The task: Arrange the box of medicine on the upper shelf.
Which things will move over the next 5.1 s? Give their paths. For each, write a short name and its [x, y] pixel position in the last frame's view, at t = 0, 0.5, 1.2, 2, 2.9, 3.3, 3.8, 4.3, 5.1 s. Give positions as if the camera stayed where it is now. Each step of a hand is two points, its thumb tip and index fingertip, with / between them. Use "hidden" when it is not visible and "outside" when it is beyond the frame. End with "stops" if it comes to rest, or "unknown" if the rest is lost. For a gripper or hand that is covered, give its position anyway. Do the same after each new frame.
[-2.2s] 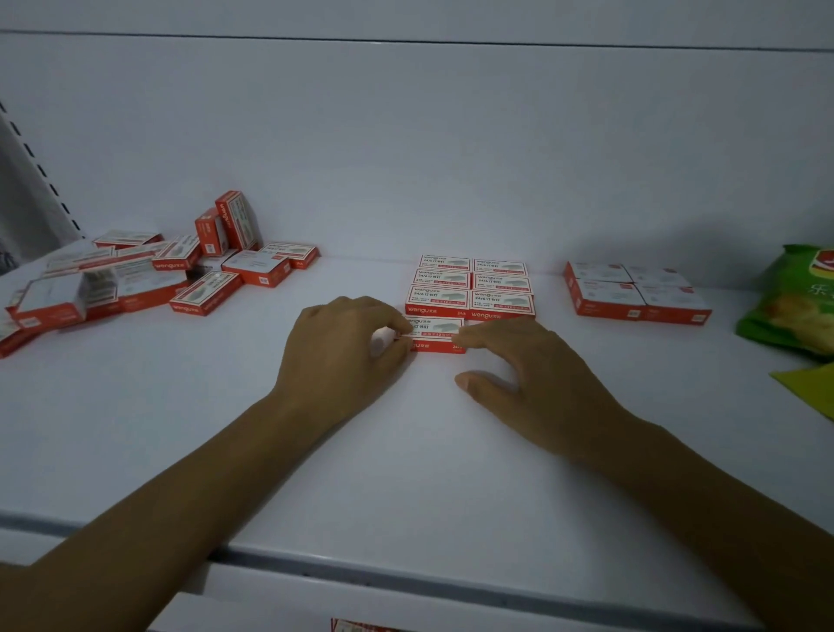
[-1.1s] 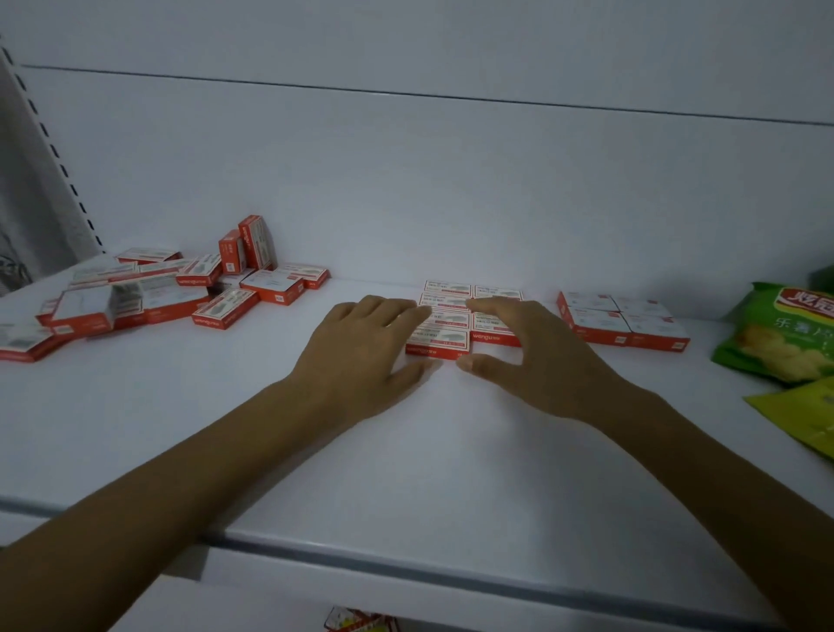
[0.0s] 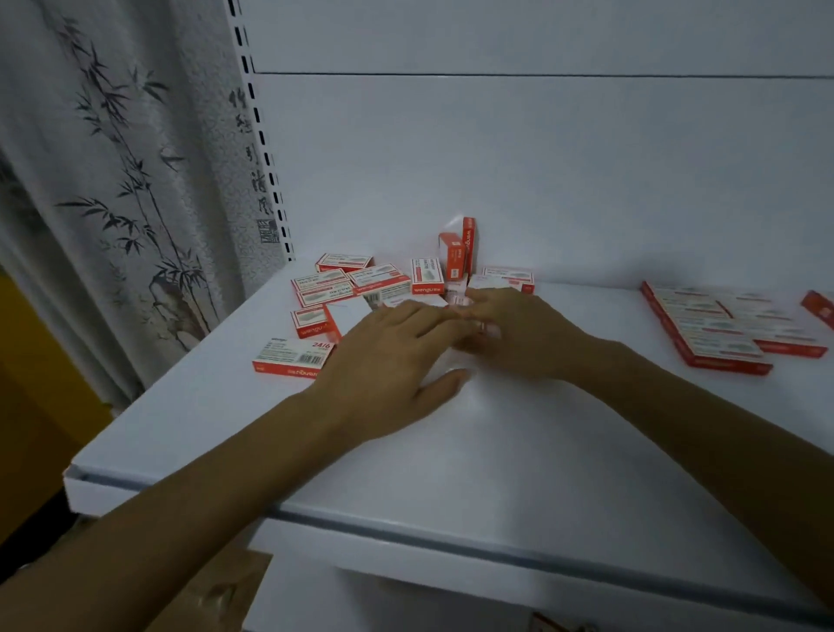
red and white staple box: [496, 332] [503, 347] [496, 316] [808, 326] outside [824, 364] [825, 362] outside outside
left hand: [467, 371]/[469, 326] [492, 378]/[501, 311] [468, 333]/[476, 277] [779, 369]/[789, 259] outside/[762, 323] outside/[767, 326] outside/[768, 330] [795, 348]/[701, 297] [767, 360]/[673, 307]
right hand: [440, 332]/[445, 324] [483, 373]/[514, 332] [507, 343]/[506, 286] [818, 360]/[820, 281] outside/[831, 341] [827, 367]/[826, 324] [819, 366]/[802, 319] [824, 367]/[806, 323] [811, 367]/[793, 325]

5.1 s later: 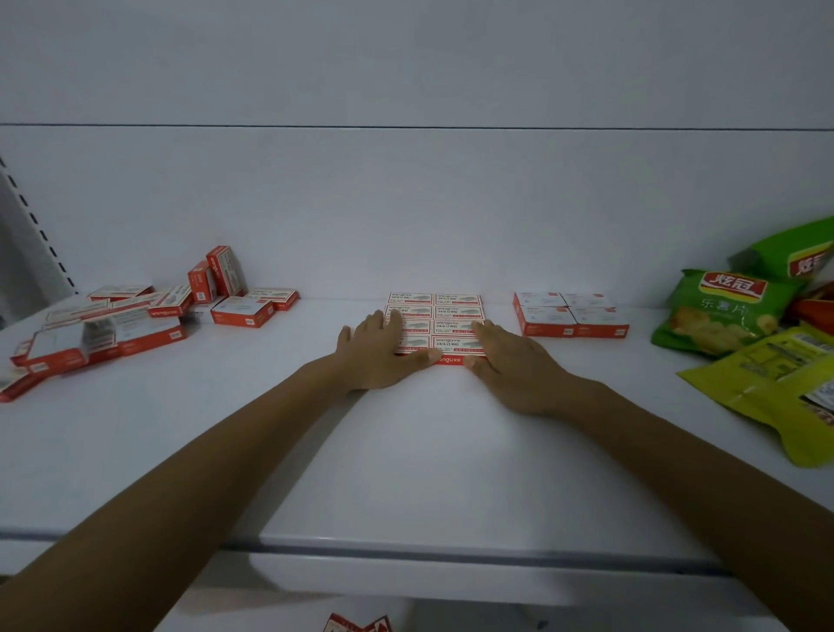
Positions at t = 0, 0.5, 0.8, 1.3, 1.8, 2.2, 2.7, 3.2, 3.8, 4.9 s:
white and red paper clip box: [57, 348] [57, 348] [57, 348] [57, 348] [66, 346] [126, 282] [271, 266] [504, 261] [622, 258] [560, 341]
left hand: [438, 350]/[398, 312] [404, 349]/[391, 278] [262, 348]/[266, 271] outside outside/[2, 301] [70, 262]/[119, 261] [241, 242]/[299, 266] [480, 268]/[491, 280] [583, 299]/[577, 292] [544, 357]/[540, 333]
right hand: [465, 353]/[473, 320] [419, 330]/[435, 283] [291, 312]/[307, 265] [35, 378]/[43, 306] [26, 382]/[19, 324] [84, 323]/[79, 244] [236, 284]/[259, 243] [519, 242]/[501, 248] [632, 259]/[601, 259] [567, 339]/[566, 323]

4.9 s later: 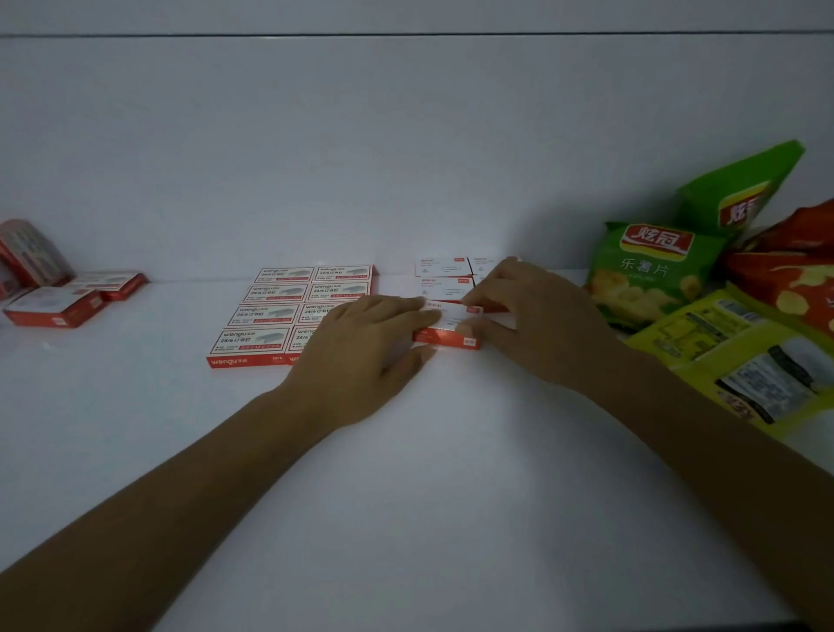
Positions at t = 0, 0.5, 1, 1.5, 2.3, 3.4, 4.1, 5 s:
red and white staple box: hidden hidden hidden hidden hidden outside outside [76, 375]
left hand: [428, 346]/[432, 313] [433, 347]/[437, 308] [433, 347]/[441, 304] [411, 332]/[412, 261] outside outside outside [114, 395]/[133, 312]
right hand: [457, 321]/[462, 299] [470, 321]/[471, 285] [469, 325]/[484, 282] [453, 299]/[479, 220] outside outside outside [145, 388]/[173, 321]

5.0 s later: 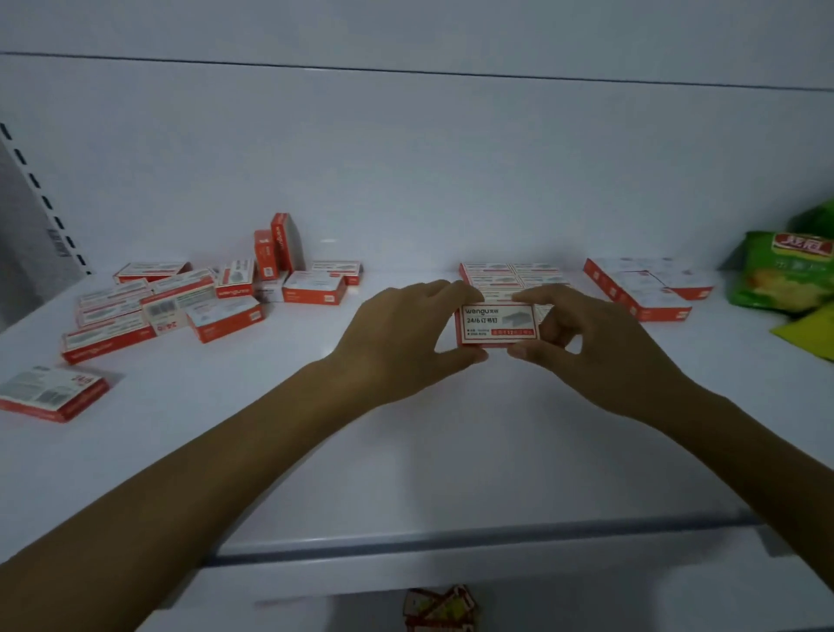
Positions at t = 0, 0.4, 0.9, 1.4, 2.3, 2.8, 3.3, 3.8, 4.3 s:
red and white staple box: [498, 323] [527, 338] [523, 343] [522, 340] hidden hidden hidden hidden hidden
red and white staple box: [52, 392] [52, 392] [52, 392] [52, 392] [52, 392] [52, 392] [52, 392] [122, 381] [133, 362]
left hand: [490, 344]/[482, 284] [529, 364]/[503, 291] [512, 353]/[495, 308] [512, 352]/[495, 316] [449, 323]/[427, 260] [172, 405]/[130, 322] [3, 457]/outside [76, 385]/[61, 306] [73, 379]/[65, 307]
right hand: [506, 340]/[508, 292] [542, 351]/[537, 314] [536, 352]/[530, 317] [534, 346]/[529, 312] [464, 335]/[460, 270] [193, 414]/[163, 321] [28, 441]/[30, 352] [36, 423]/[64, 363] [76, 381]/[89, 332]

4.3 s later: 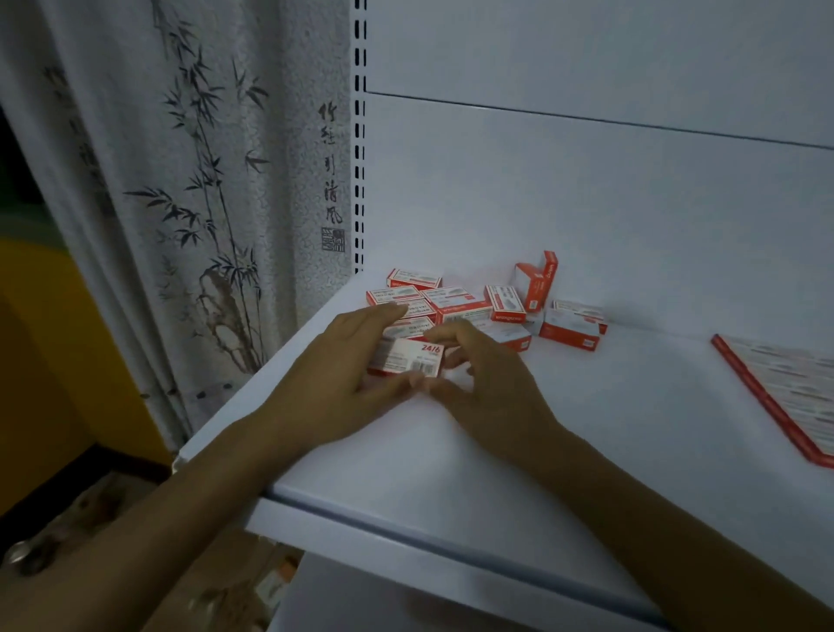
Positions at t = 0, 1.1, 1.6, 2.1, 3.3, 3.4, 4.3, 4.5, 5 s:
red and white staple box: [407, 358] [414, 347] [518, 276] outside outside outside outside outside outside
left hand: [419, 370]/[407, 305] [403, 370]/[401, 319] [501, 312]/[505, 234] outside outside outside outside outside outside
right hand: [413, 372]/[422, 331] [415, 371]/[430, 326] [547, 312]/[566, 243] outside outside outside outside outside outside

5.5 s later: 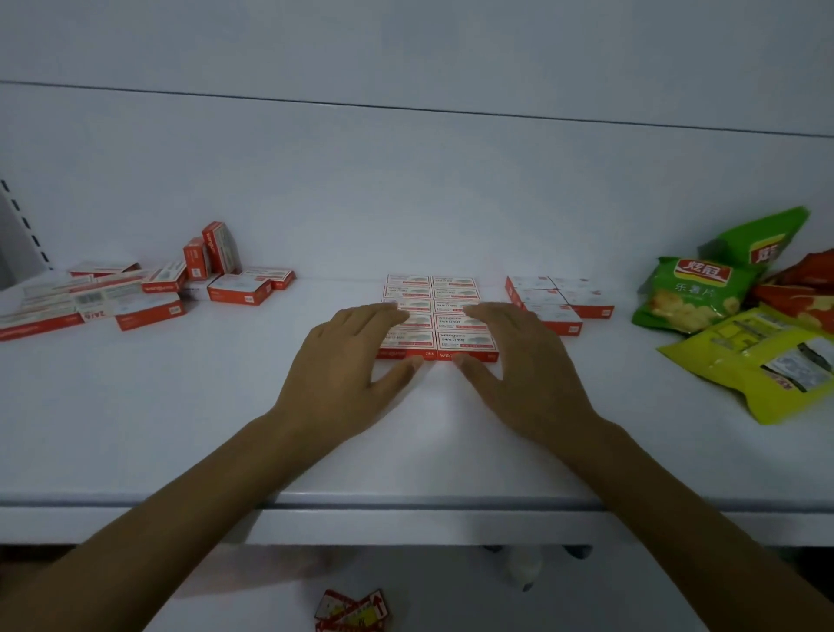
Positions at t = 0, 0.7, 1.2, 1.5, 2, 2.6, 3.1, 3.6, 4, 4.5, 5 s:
white and red paper clip box: [147, 309] [147, 309] [147, 309] [151, 308] [155, 275] [244, 204] [569, 257] [623, 296] [600, 321] [600, 318] [605, 315]
left hand: [421, 356]/[405, 311] [108, 319]/[108, 267] [131, 300]/[145, 270] [126, 301]/[134, 259] [136, 302]/[135, 255] [224, 247]/[197, 148] [538, 302]/[534, 215] [577, 349]/[566, 304] [572, 351]/[556, 322] [569, 349]/[553, 322] [573, 347]/[556, 309]
right hand: [450, 351]/[464, 307] [140, 322]/[156, 273] [112, 317]/[151, 280] [125, 322]/[166, 292] [142, 294]/[161, 251] [237, 232]/[259, 178] [563, 288]/[582, 234] [623, 314]/[630, 266] [600, 323]/[595, 296] [594, 322]/[600, 297] [589, 320]/[596, 299]

